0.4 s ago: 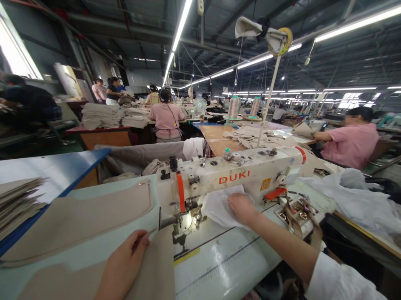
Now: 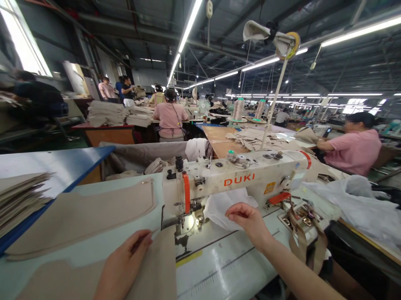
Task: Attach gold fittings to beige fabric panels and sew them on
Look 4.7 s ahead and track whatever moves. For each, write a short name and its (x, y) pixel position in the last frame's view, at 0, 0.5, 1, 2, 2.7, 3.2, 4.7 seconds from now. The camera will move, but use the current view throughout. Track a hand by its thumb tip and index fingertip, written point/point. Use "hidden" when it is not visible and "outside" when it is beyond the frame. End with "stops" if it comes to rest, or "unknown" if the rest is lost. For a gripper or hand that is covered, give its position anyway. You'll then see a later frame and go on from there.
small beige fabric strip: (154, 233) (160, 248) (161, 249) (158, 253) (155, 262) (156, 267) (163, 256)
small gold ring fitting: (228, 217) (175, 243) (169, 243) (166, 251) (161, 256) (159, 262) (167, 253)
left hand: (148, 237)/(150, 237) (159, 251)/(163, 253) (160, 250)/(163, 258) (159, 245)/(162, 254) (164, 256)/(162, 257) (161, 265)/(155, 268) (159, 259)/(157, 261)
right hand: (227, 214)/(226, 214) (176, 247)/(180, 242) (167, 246)/(169, 243) (164, 251)/(168, 252) (160, 255)/(167, 253) (162, 266)/(163, 268) (170, 257)/(166, 264)

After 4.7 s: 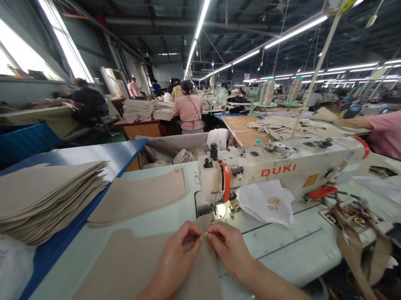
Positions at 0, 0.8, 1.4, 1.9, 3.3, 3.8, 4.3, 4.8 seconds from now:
beige fabric panel: (144, 267) (144, 288) (147, 285) (151, 278) (156, 268) (158, 264) (156, 264) (150, 269)
small beige fabric strip: (204, 235) (200, 229) (205, 227) hidden hidden hidden hidden hidden
small gold ring fitting: (207, 233) (206, 228) (208, 225) (211, 223) hidden hidden hidden hidden
left hand: (201, 237)/(200, 239) (196, 236)/(198, 224) (203, 230)/(206, 235) (201, 229)/(204, 237) (205, 227)/(207, 234) stops
right hand: (210, 236)/(208, 243) (209, 230)/(207, 234) (208, 228)/(208, 231) (215, 228)/(212, 234) (208, 253)/(209, 252) (207, 253)/(209, 253) (207, 253)/(208, 252) (207, 245)/(206, 239)

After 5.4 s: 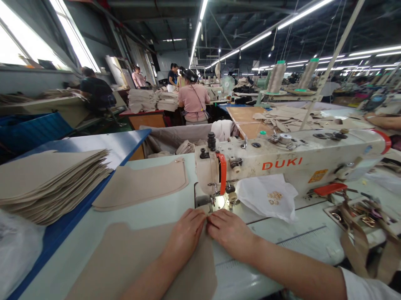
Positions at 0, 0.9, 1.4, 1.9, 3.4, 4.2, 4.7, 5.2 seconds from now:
beige fabric panel: (147, 254) (163, 230) (163, 228) (162, 231) (158, 233) stops
left hand: (207, 220)/(209, 221) (213, 203)/(215, 206) (211, 201)/(214, 205) (210, 199)/(211, 203) (210, 206)/(213, 208) (209, 213)/(214, 211) (211, 209)/(211, 215) (209, 209)/(211, 213)
right hand: (209, 234)/(209, 231) (215, 214)/(215, 214) (214, 215)/(213, 212) (214, 216)/(212, 213) (213, 218)/(213, 216) (211, 225)/(213, 222) (211, 224)/(213, 223) (210, 227)/(214, 226)

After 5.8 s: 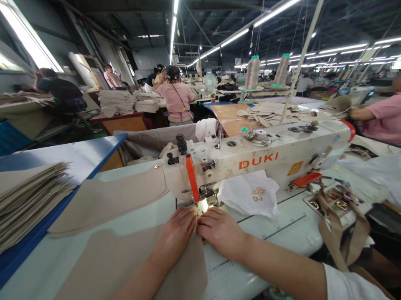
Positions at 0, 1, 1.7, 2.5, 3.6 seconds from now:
beige fabric panel: (135, 257) (136, 254) (138, 248) (136, 256) (138, 253)
left hand: (196, 218)/(199, 220) (197, 215)/(200, 213) (196, 212)/(199, 210) stops
right hand: (197, 235)/(200, 234) (199, 226)/(199, 223) (198, 222)/(199, 220) (199, 227)/(201, 225) (200, 224)/(201, 223)

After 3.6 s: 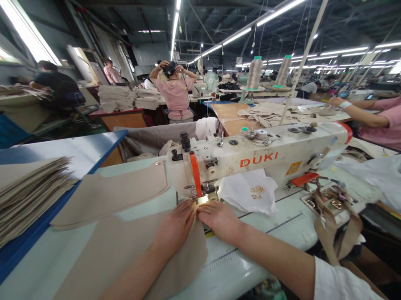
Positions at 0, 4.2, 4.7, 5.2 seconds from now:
beige fabric panel: (137, 250) (98, 198) stops
beige fabric panel: (19, 178) hidden hidden (86, 277)

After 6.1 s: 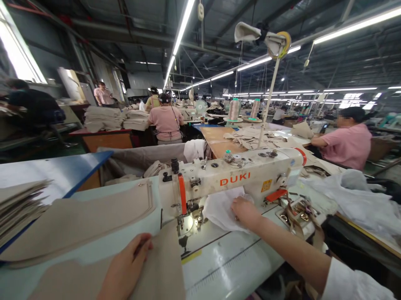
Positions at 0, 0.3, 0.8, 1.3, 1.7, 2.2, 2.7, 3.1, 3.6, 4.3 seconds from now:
small beige fabric strip: (154, 237) (153, 238) (156, 242) (161, 253) (160, 253) (161, 255) (162, 256) (161, 258) (160, 268) (164, 271)
small gold ring fitting: hidden hidden (214, 230) (187, 240) (167, 248) (166, 249) (167, 255) (166, 254) (166, 264) (167, 265)
left hand: (148, 242)/(150, 240) (147, 243)/(149, 241) (152, 246)/(155, 246) (159, 255)/(161, 258) (159, 254)/(162, 261) (160, 255)/(163, 262) (163, 257)/(165, 258) (162, 252)/(163, 260) (168, 261)/(165, 263) (160, 278)/(156, 278)

